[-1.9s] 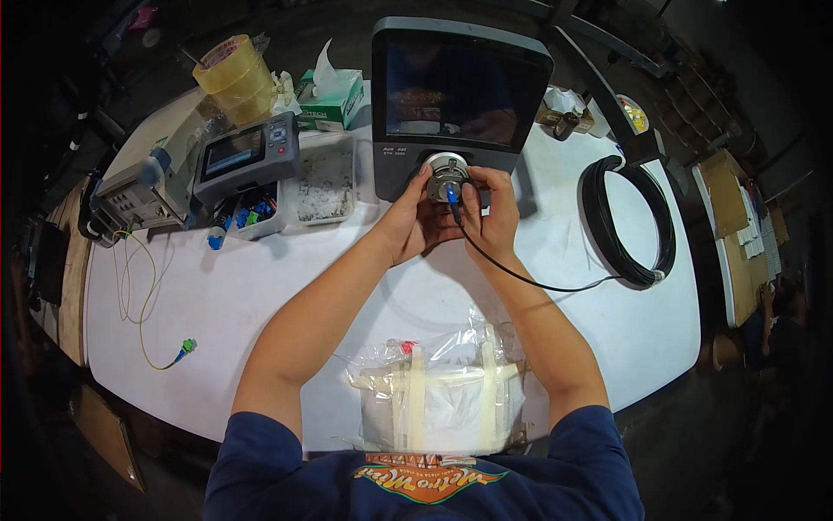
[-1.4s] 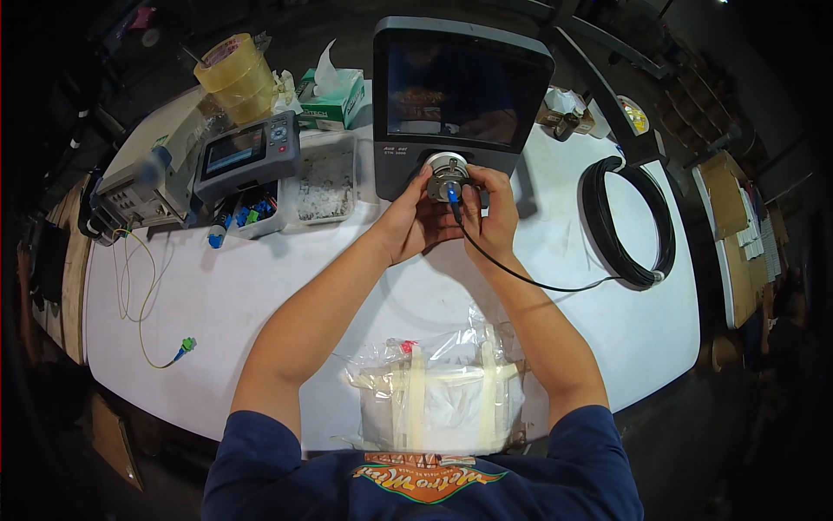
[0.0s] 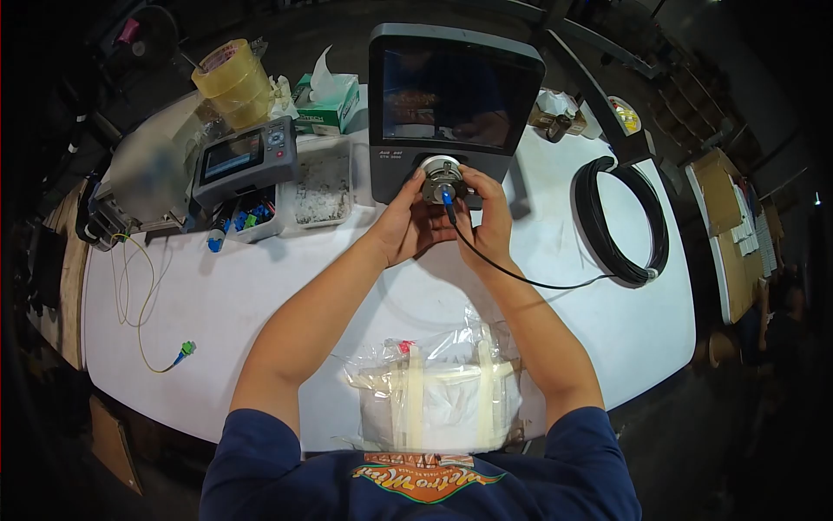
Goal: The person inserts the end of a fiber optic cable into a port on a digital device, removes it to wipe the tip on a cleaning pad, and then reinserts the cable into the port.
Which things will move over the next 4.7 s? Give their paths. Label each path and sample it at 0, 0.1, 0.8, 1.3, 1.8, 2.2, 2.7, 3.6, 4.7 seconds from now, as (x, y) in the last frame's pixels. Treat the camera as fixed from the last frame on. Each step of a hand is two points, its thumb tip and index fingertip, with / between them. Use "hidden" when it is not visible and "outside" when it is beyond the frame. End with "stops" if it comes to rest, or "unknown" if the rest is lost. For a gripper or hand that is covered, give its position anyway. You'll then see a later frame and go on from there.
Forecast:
black fiber optic cable with blue connector: (448, 201) (448, 204) (416, 257) (448, 397) (448, 400) (456, 390) (458, 394) (456, 391) (449, 397)
left hand: (416, 164)/(453, 183) (415, 168)/(453, 187) (432, 177)/(459, 198) stops
right hand: (457, 199)/(467, 174) (449, 210)/(465, 177) (418, 264)/(414, 250) (446, 399)/(440, 394) (445, 400)/(438, 395) (451, 396)/(442, 392) (451, 400)/(442, 397) (450, 394)/(446, 393) (440, 403)/(441, 398)

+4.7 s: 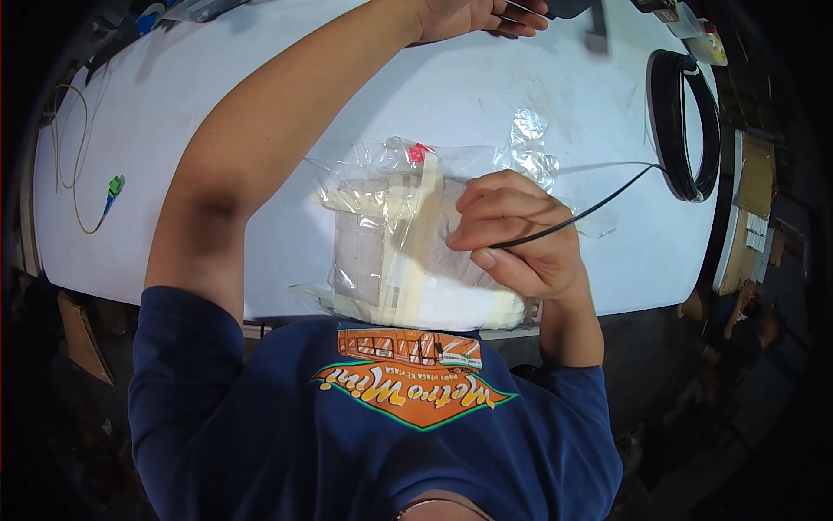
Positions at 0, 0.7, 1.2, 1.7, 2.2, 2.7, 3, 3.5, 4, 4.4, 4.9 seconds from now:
black fiber optic cable with blue connector: (479, 247) (461, 244) (474, 245) (475, 247) (464, 248) (471, 248) (481, 252) (468, 245) (471, 256) (468, 249) (469, 244)
right hand: (468, 255)/(470, 247) (470, 254)/(470, 237) (465, 253)/(460, 238) (466, 255)/(462, 241) (462, 259)/(446, 241) (469, 261)/(459, 235) (481, 282)/(490, 241) (464, 278)/(477, 243) (475, 294)/(480, 253) (467, 279)/(476, 245) (466, 277)/(476, 245)

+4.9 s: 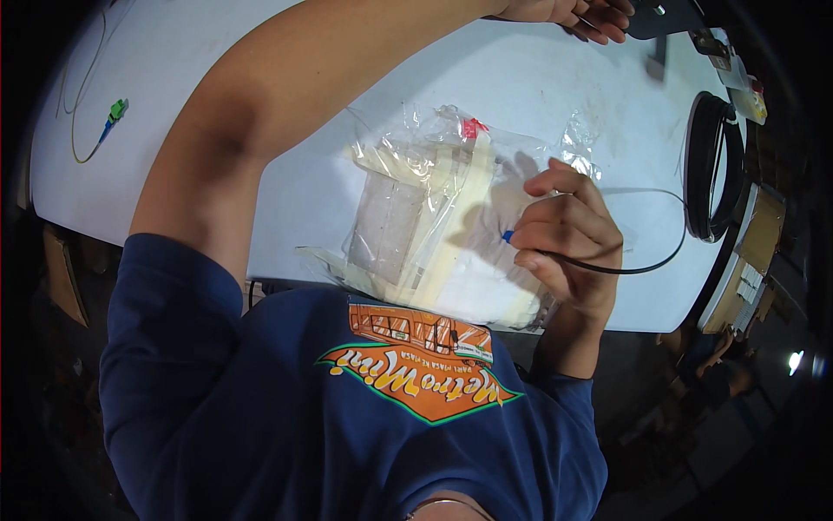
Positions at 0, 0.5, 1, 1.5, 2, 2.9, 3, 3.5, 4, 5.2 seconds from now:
black fiber optic cable with blue connector: (510, 237) (527, 235) (657, 8) outside outside outside stops
left hand: outside/(618, 10) outside/(616, 11) outside/(626, 3) outside/(621, 6) outside outside stops
right hand: (503, 272)/(519, 240) (527, 271)/(536, 238) (624, 24)/(637, 5) (603, 24)/outside (627, 7)/outside outside outside outside outside outside

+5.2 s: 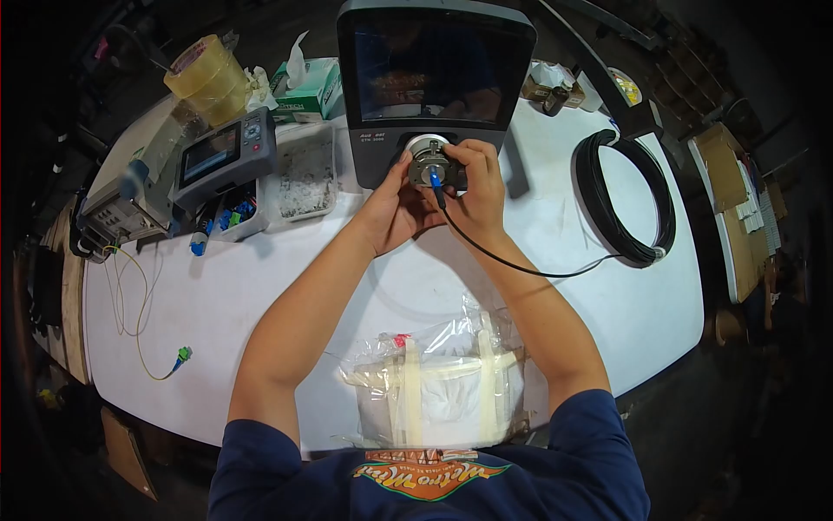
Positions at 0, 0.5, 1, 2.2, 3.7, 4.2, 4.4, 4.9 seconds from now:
left hand: (401, 148)/(444, 166) (401, 147)/(443, 166) (398, 155)/(427, 170) (429, 199)/(431, 148) (434, 197)/(430, 145) (401, 158)/(424, 175) (400, 143)/(439, 165) (399, 146)/(435, 162)
right hand: (433, 183)/(449, 149) (431, 183)/(449, 149) (425, 189)/(452, 148) (425, 196)/(439, 141) (421, 197)/(439, 141) (433, 186)/(448, 144) stops

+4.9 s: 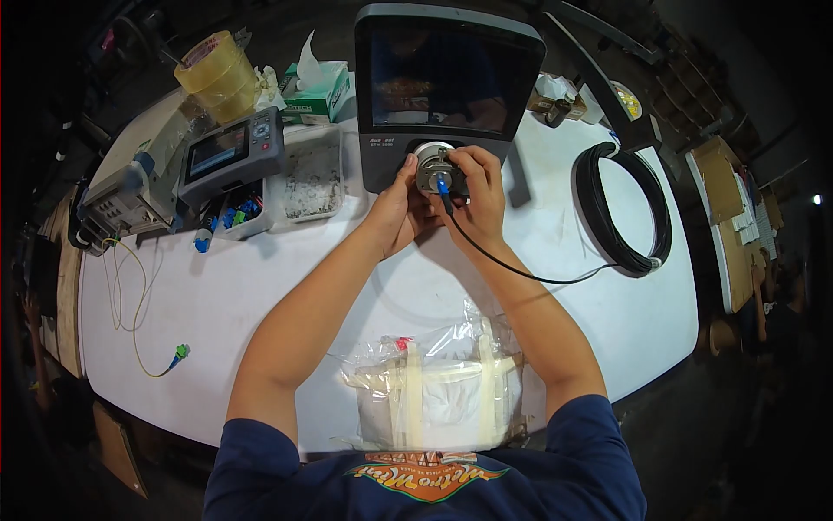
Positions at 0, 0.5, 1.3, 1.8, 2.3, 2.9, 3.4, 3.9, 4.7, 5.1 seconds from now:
left hand: (407, 152)/(442, 169) (408, 152)/(441, 171) (409, 156)/(440, 171) (409, 154)/(443, 171) (409, 153)/(442, 174) (404, 168)/(412, 174) (433, 204)/(429, 160) (427, 188)/(421, 159) (402, 160)/(424, 191) (402, 163)/(415, 175)
right hand: (438, 188)/(451, 153) (428, 186)/(459, 156) (430, 190)/(455, 155) (444, 191)/(452, 154) (444, 190)/(454, 155) (433, 200)/(461, 150) (431, 201)/(455, 153) (443, 197)/(466, 153) (470, 171)/(468, 178) (470, 173)/(467, 177)

